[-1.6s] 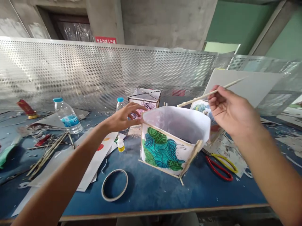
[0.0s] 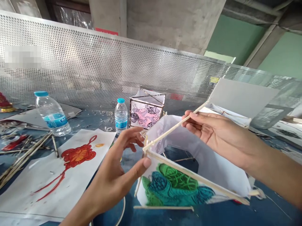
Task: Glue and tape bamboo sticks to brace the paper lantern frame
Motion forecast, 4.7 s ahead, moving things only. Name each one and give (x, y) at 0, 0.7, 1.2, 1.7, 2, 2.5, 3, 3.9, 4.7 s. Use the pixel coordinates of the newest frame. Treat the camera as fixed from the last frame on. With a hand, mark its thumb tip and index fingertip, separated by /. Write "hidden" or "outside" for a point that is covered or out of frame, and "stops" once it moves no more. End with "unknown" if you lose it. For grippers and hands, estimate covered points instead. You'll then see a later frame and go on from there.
long thin bamboo stick: (178, 124) (183, 121) (195, 123) (167, 116) (159, 118) (160, 130) (160, 131) (159, 137) (158, 139)
paper lantern with green and blue drawing: (191, 166) (180, 164) (178, 164) (179, 166) (179, 166) (180, 158) (181, 159) (183, 160) (182, 163)
left hand: (148, 155)/(143, 131) (145, 151)/(147, 159) (142, 141)/(144, 157) (130, 127)/(136, 141) (119, 124)/(129, 130) (135, 144)/(131, 124) (136, 146)/(134, 128) (139, 140)/(139, 135) (139, 140)/(140, 138)
right hand: (187, 112)/(186, 113) (200, 109)/(199, 111) (211, 123)/(196, 128) (170, 115)/(164, 120) (163, 116)/(161, 123) (157, 124)/(157, 131) (158, 125)/(158, 132) (156, 132)/(158, 138) (156, 135)/(157, 141)

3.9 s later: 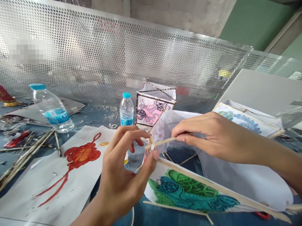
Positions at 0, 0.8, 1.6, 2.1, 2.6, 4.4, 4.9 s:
long thin bamboo stick: (173, 139) (173, 142) (184, 139) (193, 131) stops
paper lantern with green and blue drawing: (208, 173) (207, 176) (207, 171) (196, 164) stops
left hand: (153, 147)/(153, 140) (154, 147)/(155, 145) (151, 147)/(154, 144) (146, 146)/(144, 127) (108, 170)/(107, 158) unknown
right hand: (175, 136)/(175, 144) (176, 141)/(176, 148) (212, 133)/(193, 120) unknown

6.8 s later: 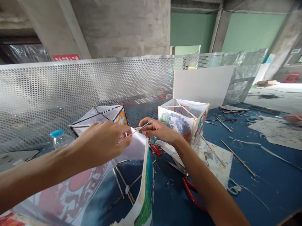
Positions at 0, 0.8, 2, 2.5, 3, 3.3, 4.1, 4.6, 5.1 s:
long thin bamboo stick: (134, 131) (133, 132) (144, 129) (145, 129) (144, 130) (143, 130) (143, 130) stops
paper lantern with green and blue drawing: (99, 182) (99, 182) (100, 187) (101, 186) (102, 184) (103, 184) (102, 186) (101, 187) (102, 188)
left hand: (131, 136)/(127, 141) (129, 135)/(127, 138) (141, 131)/(138, 132) (138, 132)/(135, 135) (139, 132)/(136, 135) (137, 132)/(135, 135) (140, 133)/(137, 136) stops
right hand: (140, 135)/(140, 127) (143, 135)/(142, 128) (144, 138)/(141, 128) (145, 137)/(147, 129) (145, 132)/(148, 131) (146, 130)/(148, 130) (139, 136)/(142, 135) (137, 135)/(142, 137) (137, 140)/(140, 137)

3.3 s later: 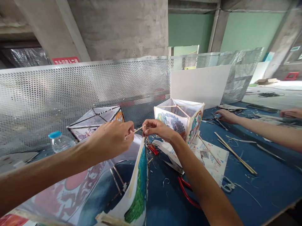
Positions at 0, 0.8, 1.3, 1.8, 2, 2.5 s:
right hand: (140, 130)/(143, 131) (134, 136)/(137, 136) (131, 136)/(137, 138) (131, 140)/(134, 137) (133, 139)/(136, 137) (135, 143)/(137, 141)

